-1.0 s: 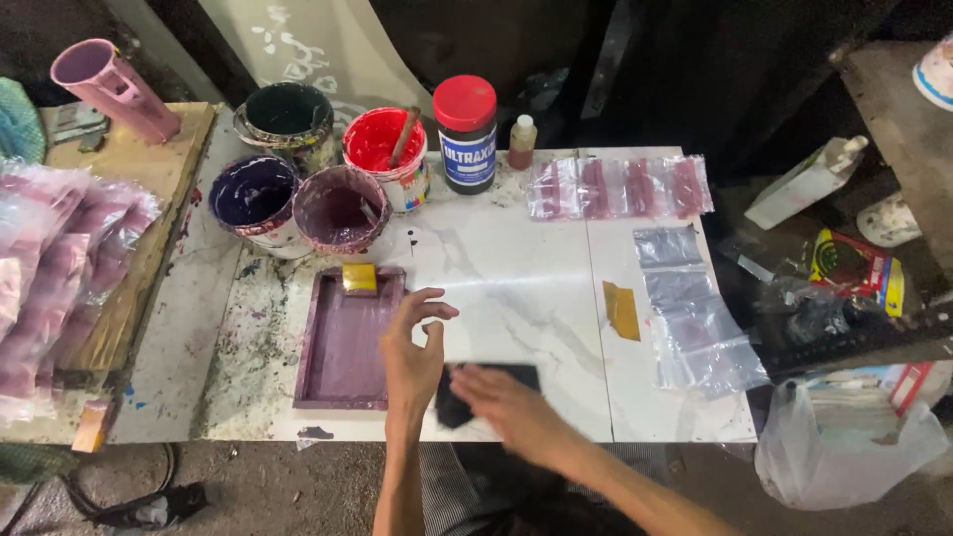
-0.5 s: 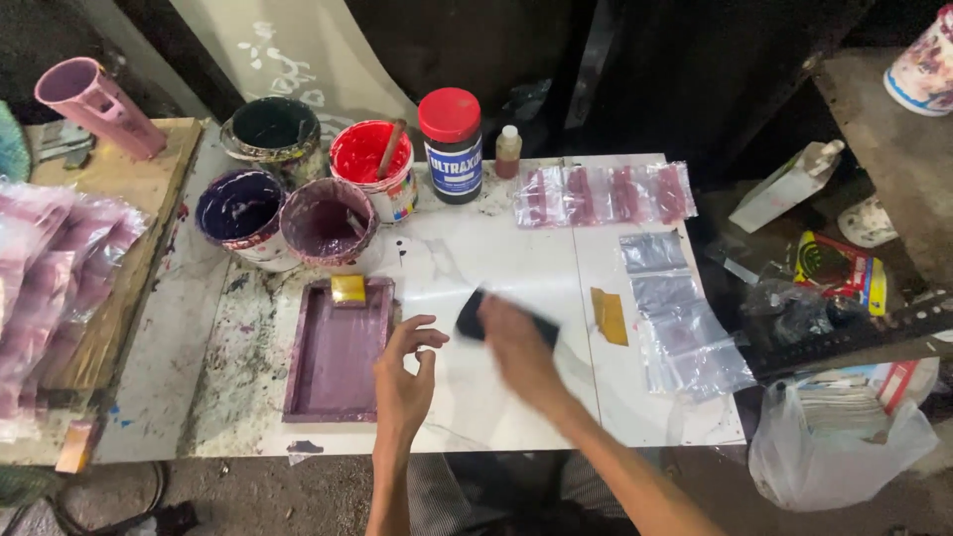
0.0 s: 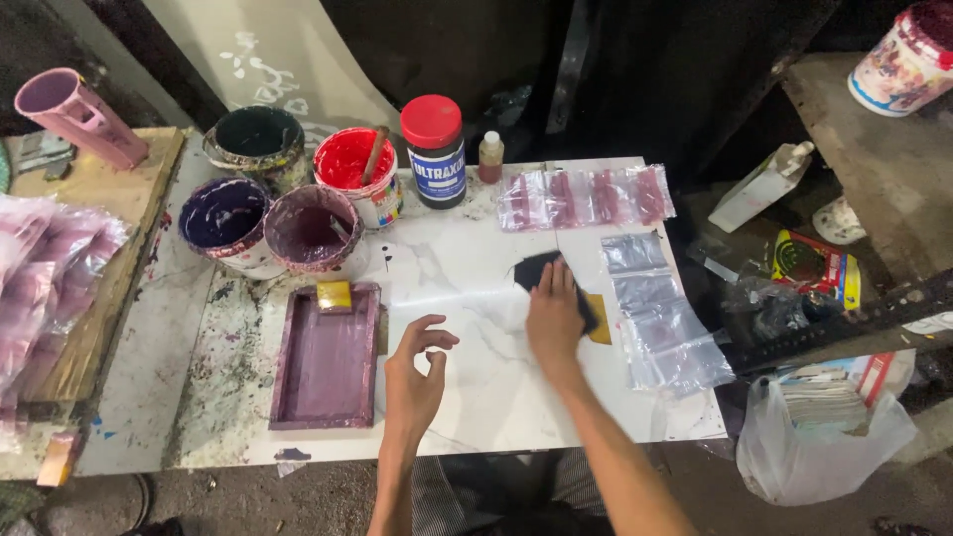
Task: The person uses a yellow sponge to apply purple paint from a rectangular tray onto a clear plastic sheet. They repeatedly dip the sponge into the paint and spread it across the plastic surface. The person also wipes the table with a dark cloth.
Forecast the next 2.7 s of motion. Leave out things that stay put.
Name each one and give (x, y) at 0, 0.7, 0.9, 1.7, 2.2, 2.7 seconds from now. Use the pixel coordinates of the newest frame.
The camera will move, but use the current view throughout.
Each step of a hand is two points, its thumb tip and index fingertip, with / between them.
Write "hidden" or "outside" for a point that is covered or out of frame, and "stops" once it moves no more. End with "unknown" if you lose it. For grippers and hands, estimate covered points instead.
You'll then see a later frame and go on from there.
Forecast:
dark wiping cloth: (554, 292) (563, 351) (578, 375) (447, 294) (513, 313) (563, 337)
left hand: (431, 360)/(447, 323) (430, 360)/(444, 325) (441, 362)/(456, 328) (459, 292)/(445, 268) (523, 319)/(533, 292) (553, 346)/(591, 319)
right hand: (535, 287)/(550, 264) (564, 362)/(558, 325) (569, 399)/(561, 358) (576, 312)/(570, 316) (602, 297)/(593, 282) (609, 292)/(600, 283)

